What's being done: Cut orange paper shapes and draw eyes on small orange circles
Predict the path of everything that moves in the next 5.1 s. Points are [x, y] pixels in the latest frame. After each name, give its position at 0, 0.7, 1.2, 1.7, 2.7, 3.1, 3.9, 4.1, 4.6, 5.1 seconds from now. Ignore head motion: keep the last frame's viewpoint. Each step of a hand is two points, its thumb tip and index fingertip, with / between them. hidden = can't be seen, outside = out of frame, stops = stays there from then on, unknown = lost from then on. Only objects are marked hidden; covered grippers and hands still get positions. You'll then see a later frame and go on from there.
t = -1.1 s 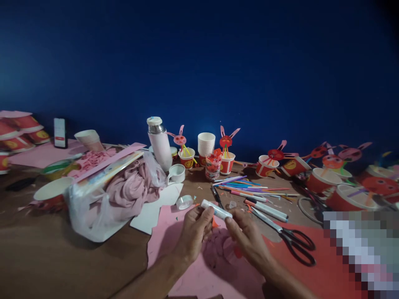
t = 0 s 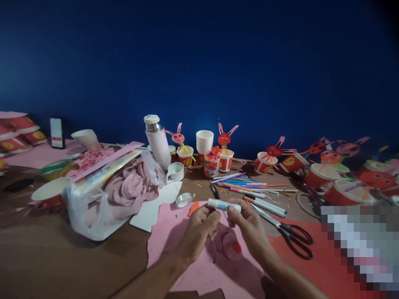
white glue tube: [224, 206] [246, 193] [232, 206] [229, 213] [230, 215] [232, 215] [229, 216] stops
small orange paper circle: hidden [215, 213] [209, 203] [212, 204] stops
left hand: [221, 211]/[219, 216] [218, 216]/[218, 208] [211, 205]/[210, 197] [213, 209]/[215, 198] [218, 209]/[220, 204] [216, 205]/[216, 203] [218, 217]/[222, 204] stops
right hand: [229, 206]/[226, 207] [254, 190]/[251, 196] [231, 210]/[228, 202] [227, 216]/[223, 206] [228, 217]/[224, 206] [229, 217]/[226, 207] [227, 220]/[223, 208] stops

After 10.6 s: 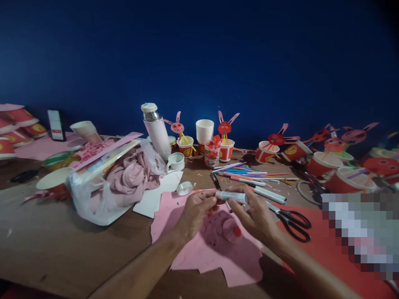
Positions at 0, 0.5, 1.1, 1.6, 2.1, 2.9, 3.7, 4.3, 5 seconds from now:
white glue tube: [231, 197] [240, 186] [241, 187] [246, 189] [242, 194] [254, 180] [254, 184] stops
small orange paper circle: [216, 195] [215, 196] [213, 194] [214, 194] [214, 195] [215, 195] [218, 198] [220, 205] [232, 212]
left hand: [221, 198]/[224, 194] [218, 196]/[219, 196] [211, 193]/[214, 193] [212, 193]/[215, 194] [213, 194]/[216, 195] [215, 194]/[216, 195] [218, 198]/[220, 199] [222, 206]/[220, 208] [227, 234]/[233, 233]
right hand: [231, 200]/[228, 195] [240, 187]/[239, 182] [243, 189]/[237, 182] [248, 192]/[244, 188] [245, 194]/[240, 191] [250, 185]/[258, 181] [232, 195]/[229, 196] [229, 206]/[224, 207] [237, 209]/[238, 215]

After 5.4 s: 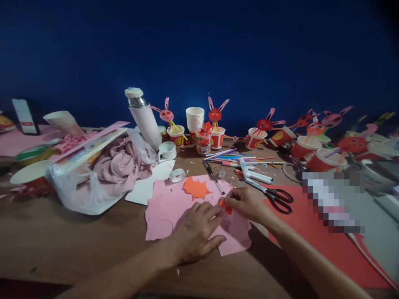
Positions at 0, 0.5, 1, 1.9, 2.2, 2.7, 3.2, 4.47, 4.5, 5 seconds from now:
small orange paper circle: [229, 211] [229, 211] [229, 211] [229, 211] [229, 211] [229, 211] [229, 211] [238, 200] [238, 199] [238, 206]
left hand: [225, 238]/[223, 221] [225, 238]/[222, 223] [225, 237]/[222, 223] [226, 236]/[221, 223] [225, 237]/[222, 223] [225, 236]/[222, 223] [224, 235]/[222, 223] [216, 222]/[222, 218] [215, 220]/[222, 216] [234, 202]/[237, 204]
right hand: [228, 200]/[228, 209] [225, 200]/[227, 209] [225, 201]/[225, 207] [224, 202]/[225, 205] [236, 186]/[234, 191] [231, 208]/[223, 207] [235, 201]/[230, 202] [239, 199]/[241, 203] [241, 198]/[243, 202] [253, 207]/[244, 212]

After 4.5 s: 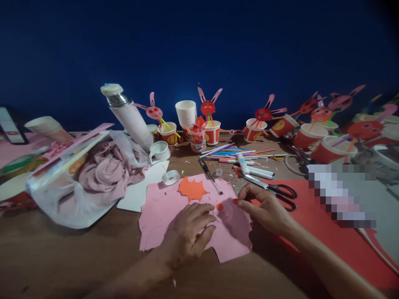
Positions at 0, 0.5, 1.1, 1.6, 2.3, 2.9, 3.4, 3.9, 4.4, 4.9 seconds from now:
white glue tube: [243, 164] [243, 164] [243, 164] [242, 163] [225, 164] [222, 166] [237, 150] [221, 170] [225, 169] [259, 140]
small orange paper circle: [236, 201] [235, 211] [217, 193] [201, 184] [195, 179] [198, 179] [194, 175] [189, 174] [186, 174] [202, 183]
small pale paper strip: hidden hidden hidden hidden [207, 168] [201, 168] [193, 161] [184, 162] [179, 164] hidden
left hand: [211, 226]/[218, 221] [230, 207]/[234, 208] [219, 189]/[218, 196] [201, 180]/[203, 184] [196, 177]/[199, 181] [198, 177]/[201, 177] [193, 172]/[193, 170] [187, 177]/[188, 173] [184, 177]/[185, 173] [203, 180]/[202, 183]
right hand: [239, 200]/[241, 204] [252, 211]/[241, 218] [246, 192]/[238, 194] [241, 164]/[248, 167] [230, 163]/[228, 169] [227, 165]/[225, 168] [245, 150]/[242, 154] [228, 163]/[215, 168] [231, 164]/[217, 171] [264, 136]/[256, 142]

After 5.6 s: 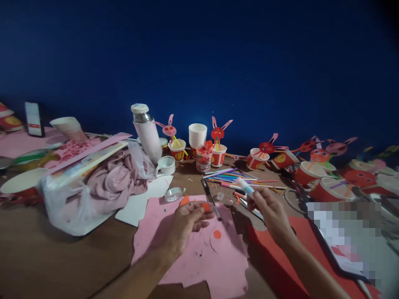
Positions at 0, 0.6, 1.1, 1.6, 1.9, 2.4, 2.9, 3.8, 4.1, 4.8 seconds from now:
white glue tube: [246, 187] [230, 228] [231, 232] [233, 236] [233, 234] [233, 236] [234, 233] stops
small orange paper circle: [206, 208] [210, 215] [213, 220] [217, 222] [217, 222] [217, 223] [217, 223] [218, 223] [220, 225] [217, 222]
left hand: [208, 208]/[208, 208] [213, 217]/[215, 215] [216, 225]/[222, 220] [219, 232]/[226, 223] [219, 233]/[225, 223] [218, 231]/[222, 219] [221, 232]/[226, 221] [218, 232]/[222, 220] [219, 234]/[226, 223] [217, 232]/[223, 221]
right hand: [252, 191]/[250, 196] [230, 231]/[227, 222] [229, 235]/[227, 227] [230, 237]/[228, 228] [232, 236]/[230, 229] [231, 239]/[230, 234] [234, 236]/[233, 231] stops

